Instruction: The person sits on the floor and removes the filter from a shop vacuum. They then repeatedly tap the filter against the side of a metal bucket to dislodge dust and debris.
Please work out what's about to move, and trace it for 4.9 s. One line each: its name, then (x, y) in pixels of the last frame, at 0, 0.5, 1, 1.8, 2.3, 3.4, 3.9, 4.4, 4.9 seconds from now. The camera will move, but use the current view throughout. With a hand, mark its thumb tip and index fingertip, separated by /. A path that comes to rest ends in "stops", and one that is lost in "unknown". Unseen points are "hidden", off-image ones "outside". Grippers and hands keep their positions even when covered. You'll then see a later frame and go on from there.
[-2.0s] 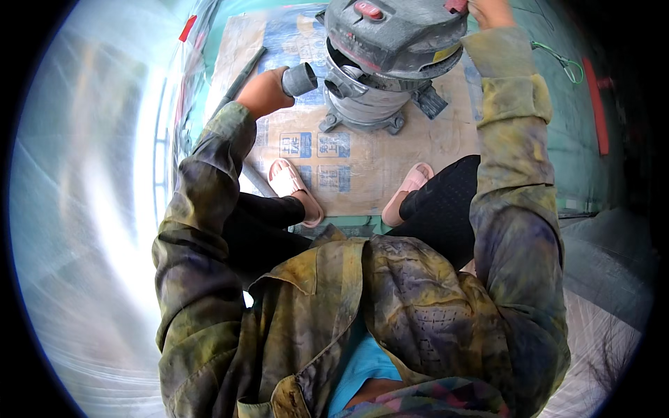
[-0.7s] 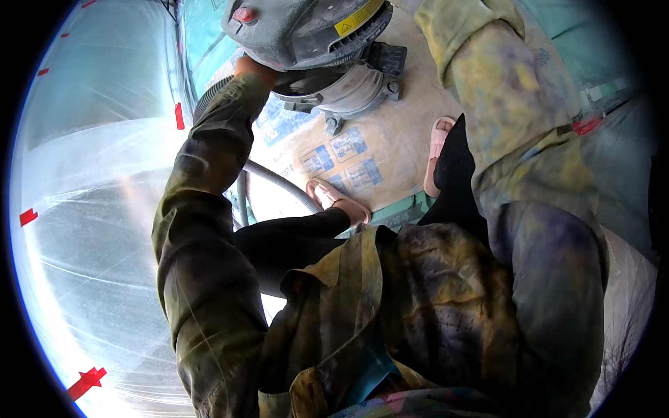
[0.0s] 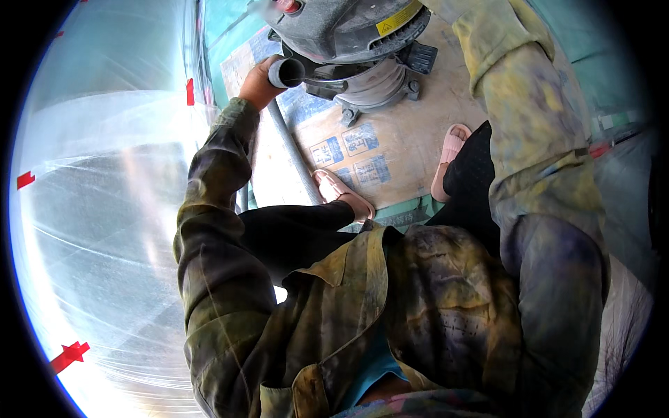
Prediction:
gray vacuum motor head with red handle: (350, 27) (344, 35) (328, 45) (281, 62) stops
gray ribbed vacuum hose: (293, 152) (291, 153) (286, 159) (276, 175) (279, 175) (248, 173) (227, 151) (311, 149) (321, 180)
left hand: (290, 82)/(289, 66) (287, 81)/(278, 68) (283, 89)/(271, 75) (283, 95)/(270, 79) (288, 101)/(275, 88) (266, 124)/(256, 95) (208, 181)/(201, 152) (297, 160)/(292, 145) (307, 177)/(305, 167)
right hand: outside outside outside (286, 89)/(280, 93) outside (259, 95)/(260, 56) (359, 97)/(345, 110) (396, 124)/(410, 117) (397, 126)/(408, 114)

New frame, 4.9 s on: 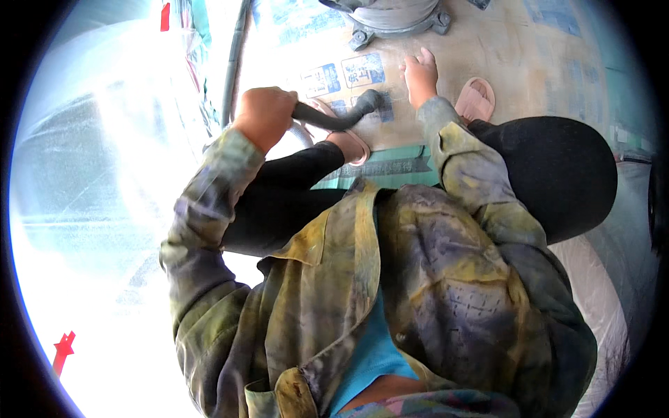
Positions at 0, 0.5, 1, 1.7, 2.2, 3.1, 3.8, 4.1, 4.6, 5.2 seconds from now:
gray ribbed vacuum hose: (311, 115) (266, 85) (256, 135) (259, 92) (247, 113) (206, 126) (307, 69) (349, 47) (287, 29) (272, 54)
left hand: (293, 111)/(291, 99) (241, 94)/(236, 76) (238, 124)/(242, 109) (242, 97)/(259, 69) (212, 126)/(225, 105) (273, 107)/(270, 75) (295, 103)/(290, 72) (273, 132)/(264, 68) (237, 123)/(224, 119) (237, 88)/(229, 84)
right hand: (407, 58)/(421, 47) (390, 62)/(397, 50) (382, 67)/(381, 56) (309, 96)/(299, 54) (339, 97)/(334, 76) (251, 174)/(218, 91) (270, 143)/(239, 76) unknown

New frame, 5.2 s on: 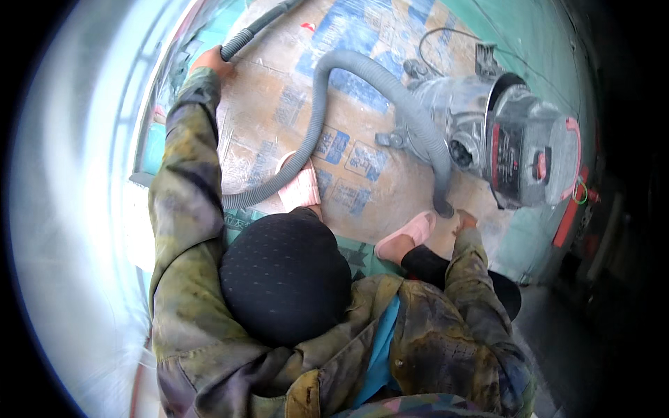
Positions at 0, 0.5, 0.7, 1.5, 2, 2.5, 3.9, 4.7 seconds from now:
gray vacuum motor head with red handle: (535, 155) (535, 155) (535, 155) (531, 153) (528, 154) (515, 138) (527, 103) (521, 104)
gray ribbed vacuum hose: (322, 82) (354, 53) (371, 56) (404, 136) stops
left hand: (227, 65)/(220, 51) (186, 66)/(174, 45) (178, 62)/(167, 46) (237, 53)/(228, 13) (596, 152)/(586, 128) (595, 125)/(589, 124) (609, 102)/(607, 98) (611, 87)/(608, 88)
right hand: (457, 207)/(456, 208) (470, 192)/(470, 185) (547, 198)/(557, 192) (589, 165)/(588, 154) (555, 155)/(545, 148) (547, 155)/(533, 154) (551, 171)/(549, 161) (515, 185)/(509, 169)

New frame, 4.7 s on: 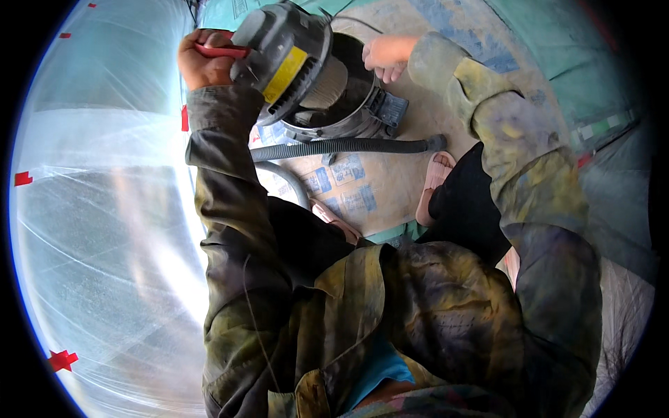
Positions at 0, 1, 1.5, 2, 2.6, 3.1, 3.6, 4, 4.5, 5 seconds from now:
gray vacuum motor head with red handle: (280, 60) (252, 78) (234, 97) (230, 96) (233, 93) (232, 97) (239, 91) (240, 88) stops
white pleated cylindrical filter: (326, 84) (315, 74) (297, 78) (293, 75) (296, 75) (296, 79) (302, 77) (303, 74) (301, 73) (308, 71)
round black filter cap: hidden (342, 73) (325, 71) (326, 69) (325, 69) (324, 75) (331, 73) (331, 71) (331, 68) (337, 68)
left hand: (200, 32)/(199, 41) (179, 70)/(180, 71) (171, 113)/(173, 112) (193, 115)/(188, 108) (184, 110)/(183, 106) (168, 113)/(168, 121) (170, 109)/(170, 116) (172, 106)/(172, 113) (173, 109)/(172, 115) (179, 107)/(179, 112)
right hand: (370, 69)/(369, 63) (333, 62)/(337, 67) (322, 60)/(321, 69) (336, 60)/(334, 75) (329, 83)/(320, 78) (332, 86)/(322, 67) (325, 50)/(326, 69) (328, 62)/(326, 65) (341, 63)/(329, 49) (335, 57)/(331, 61)

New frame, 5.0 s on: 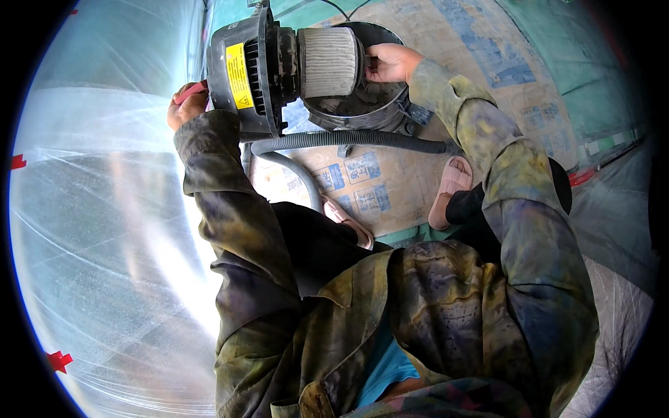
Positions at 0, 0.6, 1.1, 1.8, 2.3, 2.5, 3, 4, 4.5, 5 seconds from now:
gray vacuum motor head with red handle: (249, 73) (252, 73) (253, 75) (259, 79) (259, 75) (260, 75) (257, 78) (257, 51) (197, 52) (224, 70)
white pleated cylindrical filter: (328, 63) (330, 64) (330, 65) (348, 67) (338, 85) (343, 89) (347, 87) (354, 97) stops
round black filter cap: (362, 62) (384, 25) (393, 45) (443, 24) hidden hidden hidden hidden hidden (473, 90)
left hand: (180, 93)/(179, 98) (178, 95)/(176, 101) (173, 96)/(173, 100) (172, 98)/(172, 101) (173, 89)/(170, 98) (170, 88)/(169, 95) (168, 83)/(172, 84) (112, 52)/(122, 54) (85, 61)/(85, 59) (158, 63)/(163, 61)
right hand: (360, 50)/(355, 54) (383, 21)/(368, 10) (392, 45)/(383, 31) (437, 25)/(433, 18) (340, 71)/(323, 67) (341, 73)/(333, 71) (351, 72)/(343, 71) (390, 79)/(382, 70) (379, 78)/(371, 74) (390, 76)/(382, 77)

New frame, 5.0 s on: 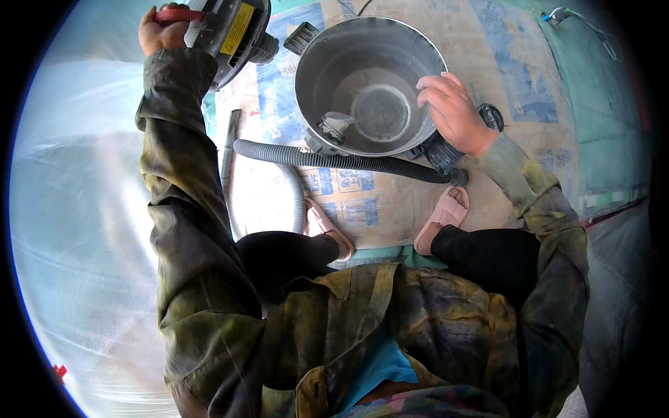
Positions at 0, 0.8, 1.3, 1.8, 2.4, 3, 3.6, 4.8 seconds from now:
gray vacuum motor head with red handle: (230, 33) (272, 64) (239, 96) (232, 120) stops
white pleated cylindrical filter: (379, 111) (377, 110) (372, 96) (366, 74) (411, 97) (416, 111) (412, 93) (437, 75)
left hand: (153, 12)/(160, 11) (232, 31)/(237, 33) (211, 81)/(209, 65) (309, 215)/(317, 170) (367, 162)/(380, 125) (386, 157)/(376, 133) (402, 143)/(391, 127) (446, 112)/(434, 89)
right hand: (437, 105)/(427, 102) (397, 129)/(388, 120) (392, 112)/(391, 103) (402, 93)/(395, 79) (428, 121)/(421, 106) (431, 121)/(424, 105) (422, 76)/(421, 66) (451, 70)/(454, 59)

